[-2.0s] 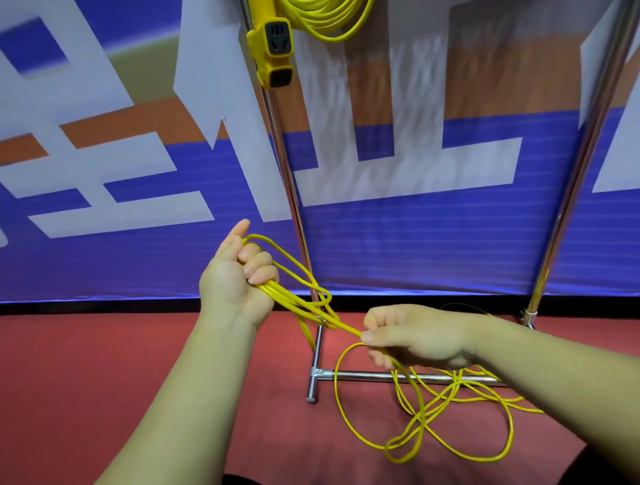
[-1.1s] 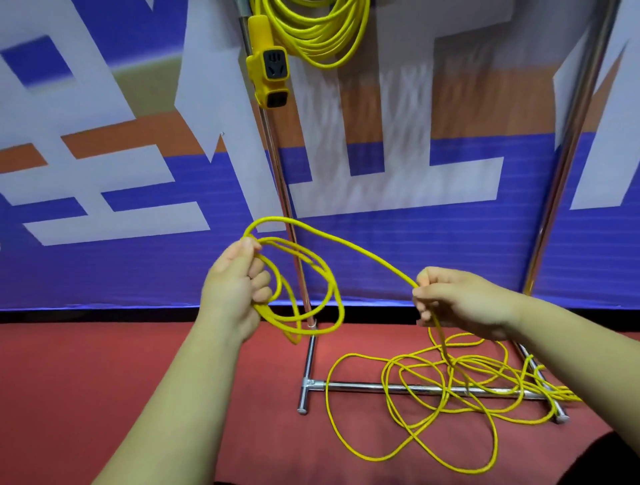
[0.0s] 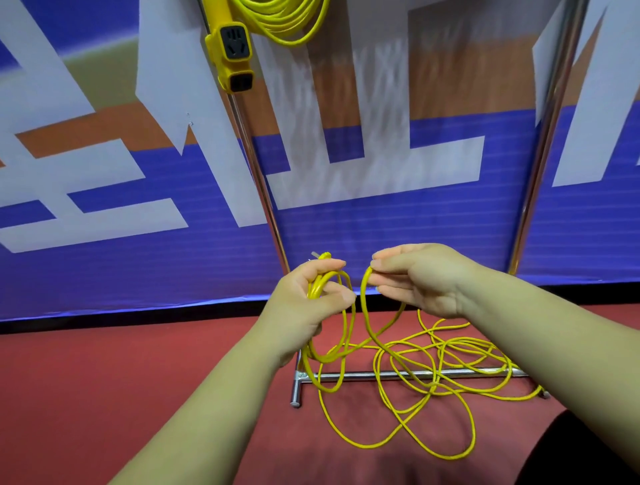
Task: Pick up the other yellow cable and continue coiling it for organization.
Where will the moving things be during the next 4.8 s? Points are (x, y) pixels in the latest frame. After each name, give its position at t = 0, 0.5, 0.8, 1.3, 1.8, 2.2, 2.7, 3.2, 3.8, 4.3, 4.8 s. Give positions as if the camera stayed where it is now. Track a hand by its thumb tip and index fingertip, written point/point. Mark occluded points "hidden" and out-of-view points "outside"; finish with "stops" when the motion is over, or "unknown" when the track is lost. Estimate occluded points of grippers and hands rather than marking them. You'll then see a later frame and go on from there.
yellow power cable with plug: (340, 335) (351, 323) (356, 326) (355, 339) (345, 335) (350, 320) (354, 315) (296, 299) (261, 325) (341, 334) (284, 288)
left hand: (355, 297)/(346, 267) (350, 288)/(355, 258) (332, 277)/(346, 245) (331, 263)/(342, 247) (303, 253)/(309, 235) (310, 257)/(315, 241) (313, 256)/(328, 229) (247, 243)/(258, 226) (245, 264)/(256, 253) (344, 285)/(345, 298) (227, 229)/(237, 238)
right hand: (371, 265)/(369, 259) (378, 250)/(372, 248) (383, 265)/(380, 261) (368, 253)/(364, 234) (359, 242)/(351, 222) (375, 238)/(359, 225) (387, 227)/(374, 214) (320, 352)/(335, 335) (358, 296)/(363, 294) (366, 263)/(376, 260) (408, 308)/(412, 303)

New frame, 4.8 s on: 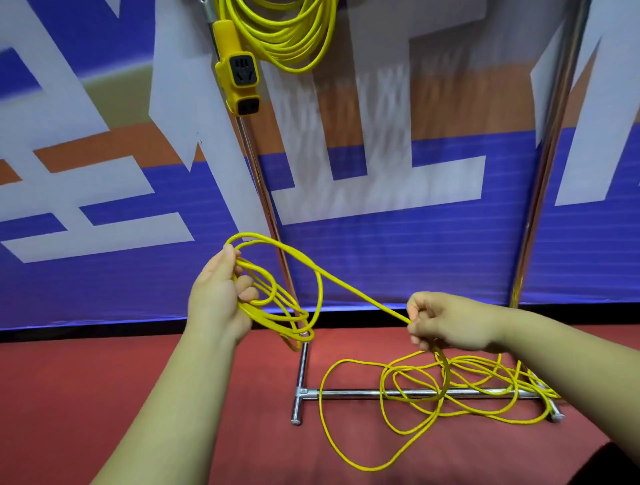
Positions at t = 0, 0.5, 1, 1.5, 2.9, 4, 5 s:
yellow power cable with plug: (285, 305) (273, 318) (326, 328) (339, 326) (311, 324) (312, 315) (288, 311)
left hand: (231, 246)/(240, 255) (242, 263)/(253, 248) (313, 275)/(325, 259) (320, 272)/(327, 248) (294, 253)/(297, 233) (255, 256)/(264, 244) (213, 243)/(218, 226)
right hand: (409, 327)/(413, 322) (407, 310)/(406, 312) (382, 295)/(376, 288) (366, 292)/(354, 287) (335, 348)/(345, 337) (355, 340)/(336, 318) (363, 359)/(375, 348)

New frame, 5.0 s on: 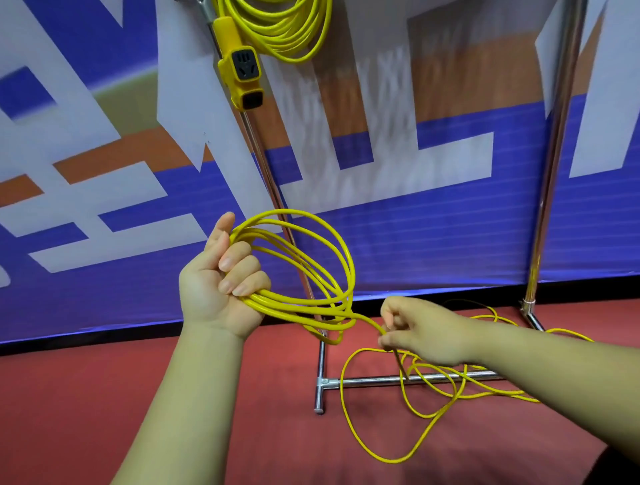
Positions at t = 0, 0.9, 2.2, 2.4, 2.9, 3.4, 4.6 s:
yellow power cable with plug: (305, 295) (366, 341) (288, 327) (283, 335) (340, 329) (379, 335) (320, 310)
left hand: (230, 233)/(234, 215) (400, 313)/(394, 303) (278, 273)/(286, 262) (264, 277)/(275, 262) (332, 288)/(341, 253) (373, 292)/(359, 250) (272, 246)/(279, 226)
right hand: (382, 339)/(393, 328) (389, 265)/(390, 257) (376, 304)/(381, 295) (395, 279)/(396, 278) (390, 270)/(389, 260) (391, 262)/(394, 253) (363, 369)/(373, 344)

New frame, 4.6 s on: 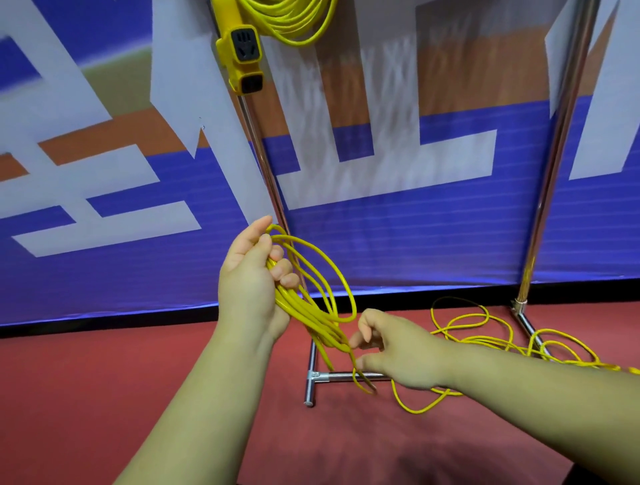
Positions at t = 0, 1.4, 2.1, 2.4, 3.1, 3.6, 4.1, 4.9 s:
yellow power cable with plug: (315, 305) (332, 358) (285, 321) (302, 334) (340, 334) (372, 336) (384, 334) (300, 305)
left hand: (269, 237)/(276, 217) (340, 303)/(352, 284) (260, 252)/(268, 259) (282, 264)/(291, 270) (325, 282)/(334, 261) (367, 286)/(364, 253) (377, 274)/(376, 241) (254, 238)/(255, 221)
right hand: (357, 365)/(368, 340) (368, 285)/(374, 278) (402, 304)/(406, 296) (386, 297)/(392, 288) (398, 280)/(403, 274) (388, 262)/(391, 259) (391, 267)/(387, 260) (366, 370)/(373, 353)

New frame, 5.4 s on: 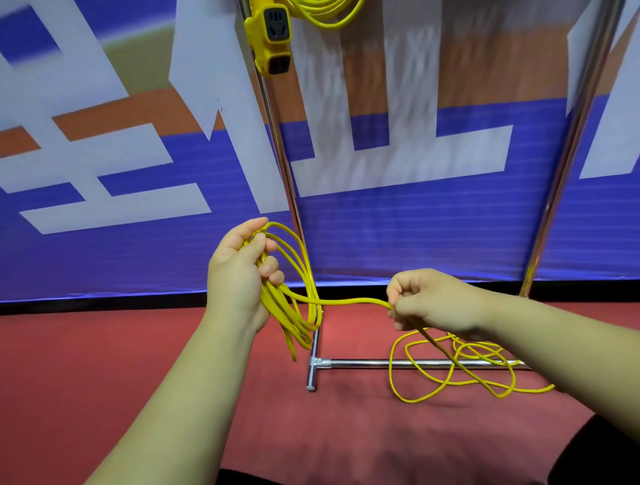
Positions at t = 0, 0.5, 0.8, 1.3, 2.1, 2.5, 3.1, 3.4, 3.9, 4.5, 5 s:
yellow power cable with plug: (292, 298) (322, 320) (356, 328) (312, 293) (374, 314) (387, 306) (387, 300) (380, 306) (340, 287) (292, 290) (340, 310)
left hand: (263, 237)/(269, 221) (339, 265)/(343, 259) (379, 289)/(381, 282) (289, 234)/(293, 233) (400, 285)/(386, 250) (391, 270)/(399, 241) (383, 256)/(393, 225) (384, 260)/(389, 230) (312, 222)/(315, 203) (242, 233)/(242, 217) (351, 264)/(354, 249)
right hand: (397, 314)/(394, 308) (390, 282)/(399, 273) (392, 274)/(402, 265) (430, 291)/(429, 284) (411, 243)/(412, 239) (419, 236)/(417, 234) (418, 236)/(423, 230) (403, 242)/(411, 235) (366, 299)/(390, 287) (396, 341)/(403, 331) (391, 266)/(401, 259)

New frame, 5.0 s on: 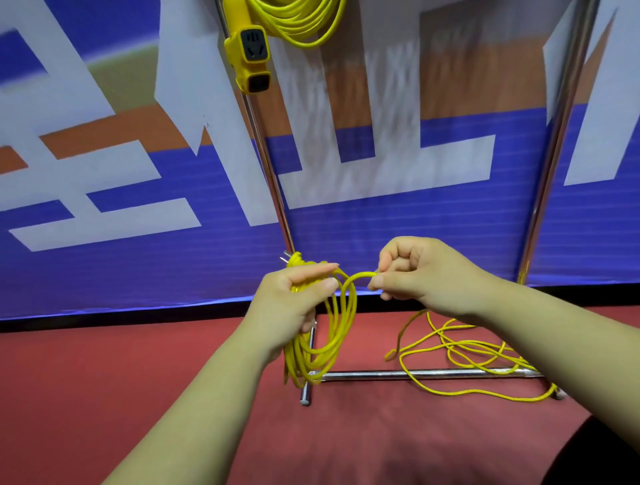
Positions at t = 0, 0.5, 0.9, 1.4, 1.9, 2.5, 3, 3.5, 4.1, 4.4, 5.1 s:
yellow power cable with plug: (322, 328) (335, 298) (304, 297) (292, 307) (317, 306) (372, 319) (377, 314) (376, 339) (371, 339) (378, 335) (378, 314)
left hand: (332, 280)/(336, 265) (311, 244)/(320, 257) (280, 238)/(291, 248) (267, 249)/(264, 236) (313, 258)/(311, 231) (366, 273)/(369, 242) (364, 265)/(369, 235) (374, 301)/(377, 284) (354, 288)/(358, 277) (355, 285)/(359, 265) (348, 276)/(363, 241)
right hand: (372, 282)/(381, 274) (409, 286)/(423, 276) (418, 306)/(419, 297) (412, 304)/(409, 293) (394, 288)/(389, 279) (393, 257)/(394, 247) (402, 253)/(413, 249) (385, 303)/(368, 221) (379, 298)/(348, 241) (372, 280)/(353, 237) (400, 258)/(381, 225)

